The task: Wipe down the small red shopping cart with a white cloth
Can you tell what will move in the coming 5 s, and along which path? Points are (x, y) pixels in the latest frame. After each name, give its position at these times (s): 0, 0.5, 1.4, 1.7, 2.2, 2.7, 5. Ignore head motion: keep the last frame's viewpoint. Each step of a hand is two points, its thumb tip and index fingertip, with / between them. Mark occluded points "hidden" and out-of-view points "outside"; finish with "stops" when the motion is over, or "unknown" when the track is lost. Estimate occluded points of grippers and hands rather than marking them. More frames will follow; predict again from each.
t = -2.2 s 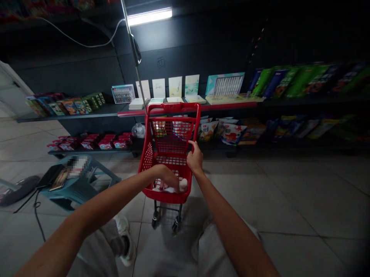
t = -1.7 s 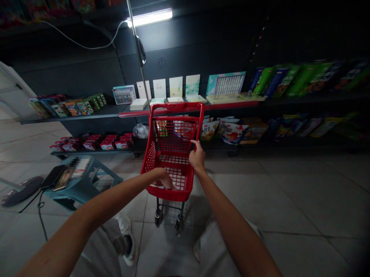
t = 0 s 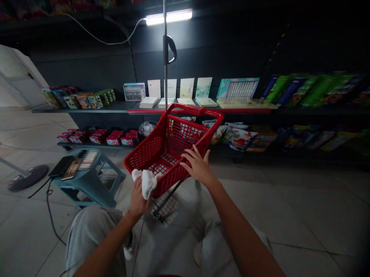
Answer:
white cloth: (146, 181) (135, 167) (134, 160) (129, 156) (128, 152) (150, 148) (193, 129)
left hand: (150, 192)/(152, 181) (143, 179)/(145, 167) (138, 166)/(139, 164) (132, 162)/(133, 160) (129, 157)/(130, 154) (156, 155)/(156, 148) (196, 134)/(194, 135)
right hand: (182, 161)/(180, 157) (170, 156)/(170, 155) (215, 146)/(219, 145) (213, 146)/(215, 146) (214, 140)/(211, 140) (209, 141)/(209, 140) unknown

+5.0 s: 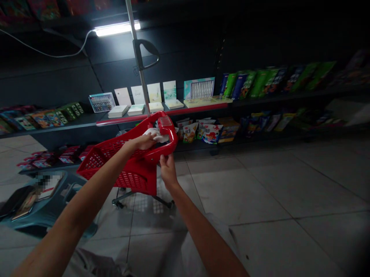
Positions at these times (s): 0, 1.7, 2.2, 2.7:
small red shopping cart: hidden (124, 158) (131, 158) (139, 154)
white cloth: (155, 135) (167, 132) (154, 153) (118, 167)
left hand: (158, 140)/(157, 141) (170, 139)/(175, 132) (143, 170)/(155, 160) (111, 186)/(124, 172)

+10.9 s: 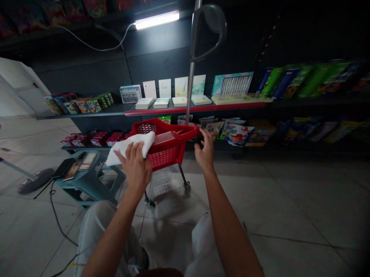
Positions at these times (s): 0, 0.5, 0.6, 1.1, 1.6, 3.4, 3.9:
small red shopping cart: (162, 142) (159, 142) (159, 142) (153, 143) (147, 142) (143, 150) (143, 149)
white cloth: (132, 146) (131, 144) (135, 142) (126, 142) (132, 146) hidden (114, 143)
left hand: (144, 156)/(145, 143) (150, 150)/(152, 136) (152, 150)/(155, 135) (142, 147)/(145, 137) (145, 156)/(150, 145) unknown
right hand: (198, 145)/(201, 129) (194, 146)/(194, 129) (194, 146)/(191, 131) (183, 152)/(175, 144) (166, 166)/(160, 151) (164, 161)/(161, 149) (168, 155)/(166, 143)

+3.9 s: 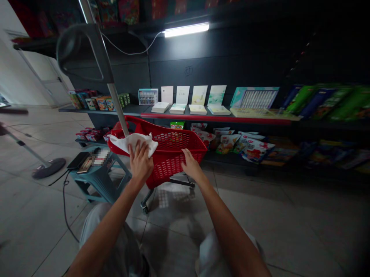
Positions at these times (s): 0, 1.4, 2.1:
white cloth: (134, 143) hidden (169, 151)
right hand: (184, 162)/(182, 149) (179, 164)/(175, 155) (183, 159)/(180, 151)

